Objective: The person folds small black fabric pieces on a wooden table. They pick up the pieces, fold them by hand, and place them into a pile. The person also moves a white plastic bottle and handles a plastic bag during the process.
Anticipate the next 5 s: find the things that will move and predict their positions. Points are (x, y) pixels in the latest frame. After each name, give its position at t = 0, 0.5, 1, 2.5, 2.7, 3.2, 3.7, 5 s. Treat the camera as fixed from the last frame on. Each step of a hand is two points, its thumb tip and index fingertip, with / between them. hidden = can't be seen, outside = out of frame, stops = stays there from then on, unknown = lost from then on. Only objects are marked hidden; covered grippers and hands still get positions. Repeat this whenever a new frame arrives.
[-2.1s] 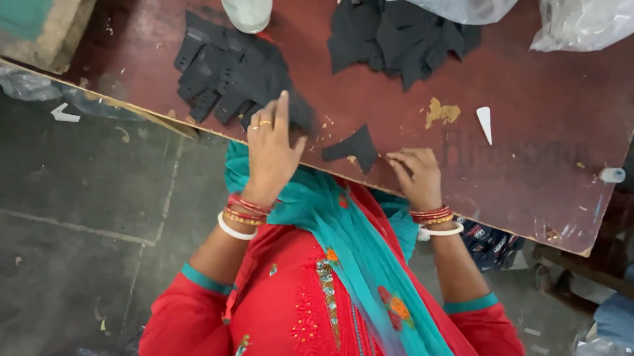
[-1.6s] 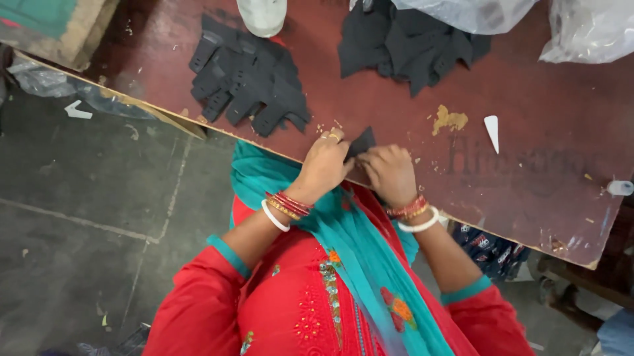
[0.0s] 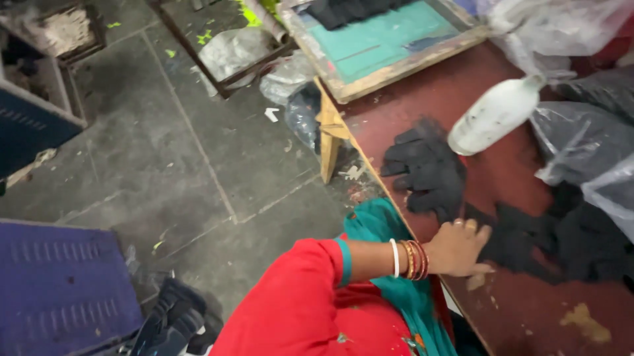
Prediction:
black fabric piece: (479, 222) (487, 271) (486, 268) (447, 194) (447, 194) (447, 194) hidden hidden
black fabric piece: hidden hidden hidden (470, 257) (474, 258) (474, 261) (447, 200) hidden
black fabric piece: hidden (508, 234) (508, 234) (508, 234) (508, 234) (508, 234) (510, 248) (444, 196)
left hand: (480, 264)/(484, 229) (450, 266)/(474, 250) (469, 269)/(480, 252) (447, 241)/(456, 224) (454, 249)/(465, 223) (457, 260)/(465, 246) (485, 260)/(488, 247) (493, 223)/(497, 212)
right hand: (525, 332)/(528, 327) (519, 318)/(525, 314) (500, 277)/(503, 270) (481, 289)/(482, 283) (484, 277)/(486, 272) (471, 285)/(472, 279) (513, 300)/(517, 294) (533, 340)/(538, 336)

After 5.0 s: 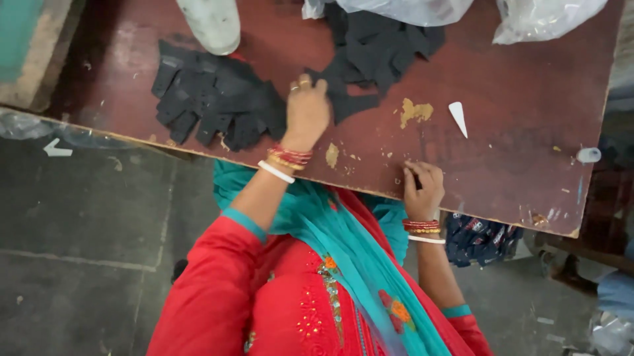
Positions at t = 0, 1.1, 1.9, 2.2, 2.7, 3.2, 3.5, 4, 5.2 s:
black fabric piece: (327, 81) (347, 162) (284, 120) (284, 120) (284, 120) (284, 120) (284, 120) hidden hidden
black fabric piece: (349, 104) (349, 104) (344, 159) (342, 170) (351, 144) (359, 156) (350, 157) (301, 112) hidden
left hand: (325, 98)/(320, 86) (326, 164)/(322, 147) (345, 171)/(340, 159) (331, 164)/(339, 150) (343, 166)/(353, 155) (339, 170)/(337, 143) (336, 168)/(337, 150) (292, 128)/(283, 106) (388, 170)/(400, 141)
right hand: (408, 169)/(409, 163) (377, 178)/(376, 172) (413, 166)/(415, 160) (384, 161)/(385, 154) (387, 164)/(388, 157) (374, 164)/(373, 157) (355, 157)/(353, 151) (429, 173)/(431, 169) (439, 171)/(443, 166)

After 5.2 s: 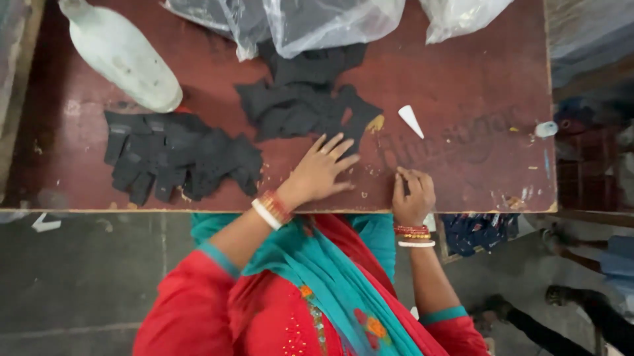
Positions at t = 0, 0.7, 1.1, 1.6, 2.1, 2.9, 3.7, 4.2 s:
black fabric piece: (350, 136) (317, 180) (314, 177) (229, 150) (229, 150) hidden hidden hidden
black fabric piece: hidden hidden hidden (306, 188) (296, 182) (236, 161) (232, 165) (232, 165)
black fabric piece: (364, 111) (364, 111) (364, 111) (364, 111) (364, 111) (347, 109) (354, 165) (341, 168)
black fabric piece: hidden hidden hidden hidden hidden hidden (331, 179) (332, 194)
left hand: (351, 184)/(356, 153) (304, 184)/(308, 169) (303, 182)/(306, 169) (308, 208)/(285, 180) (300, 202)/(287, 189) (256, 184)/(220, 158) (327, 176)/(326, 159) (333, 179)/(338, 159)
right hand: (399, 175)/(401, 169) (329, 180)/(327, 174) (329, 186)/(325, 182) (325, 190)/(321, 185) (302, 185)/(297, 181) (356, 102)/(354, 97) (390, 151)/(384, 143) (378, 168)/(378, 161)

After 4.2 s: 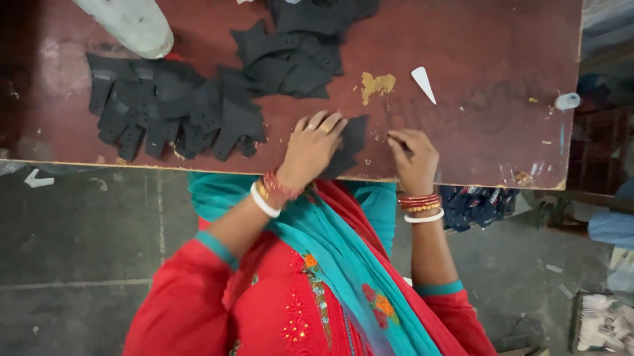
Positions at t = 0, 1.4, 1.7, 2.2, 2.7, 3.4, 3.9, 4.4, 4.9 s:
black fabric piece: (353, 135) (343, 118) (343, 118) (343, 118) (347, 141) (342, 145) hidden hidden hidden
black fabric piece: (339, 162) (333, 157) (337, 157) (331, 149) (241, 125) (241, 125) hidden hidden hidden
left hand: (342, 146)/(350, 125) (319, 150)/(323, 125) (323, 148)/(321, 124) (322, 147)/(319, 123) (328, 151)/(331, 132) (326, 152)/(325, 139) (248, 155)/(213, 127) (253, 162)/(233, 138) (242, 146)/(205, 125)
right hand: (392, 138)/(393, 131) (345, 159)/(340, 151) (348, 148)/(346, 141) (341, 156)/(338, 148) (396, 148)/(397, 141) (345, 164)/(348, 141) (258, 92)/(247, 81) (264, 144)/(253, 101) (262, 144)/(251, 89)

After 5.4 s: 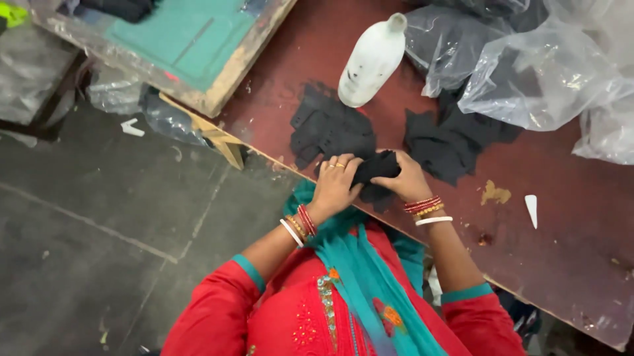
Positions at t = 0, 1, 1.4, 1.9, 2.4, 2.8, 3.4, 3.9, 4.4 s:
stack of black fabric pieces: (376, 170) (385, 180) (386, 181) (387, 182) (394, 175) (388, 172) (395, 184) (366, 163) (225, 95)
left hand: (361, 187)/(361, 160) (363, 192)/(367, 162) (368, 195)/(375, 162) (376, 195)/(378, 166) (380, 185)/(377, 162) (382, 187)/(377, 168) (376, 193)/(383, 166) (357, 177)/(348, 154) (226, 116)/(221, 105)
right hand: (374, 182)/(383, 149) (386, 194)/(394, 162) (385, 196)/(395, 160) (388, 175)/(394, 156) (416, 190)/(425, 189) (394, 192)/(399, 190) (397, 196)/(408, 162) (368, 178)/(378, 148) (235, 115)/(241, 109)

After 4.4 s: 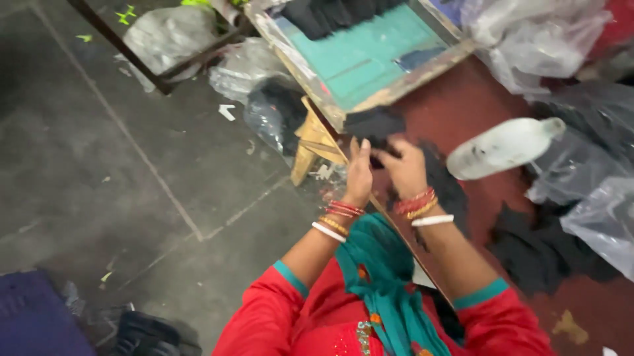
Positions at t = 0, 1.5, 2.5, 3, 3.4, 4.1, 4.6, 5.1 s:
stack of black fabric pieces: hidden hidden (437, 213) (440, 212) (438, 213) (465, 238) (464, 226) (458, 235)
left hand: (366, 146)/(361, 133) (375, 168)/(373, 158) (424, 241)/(424, 202) (433, 234)/(421, 210) (431, 251)/(432, 220) (445, 238)/(455, 225) (433, 233)/(440, 221) (441, 241)/(453, 225)
right hand: (379, 150)/(383, 146) (342, 97)/(344, 79) (454, 221)/(459, 211) (436, 233)/(458, 211) (439, 222)/(443, 188) (461, 249)/(468, 234) (466, 254)/(512, 214) (464, 242)/(478, 221)

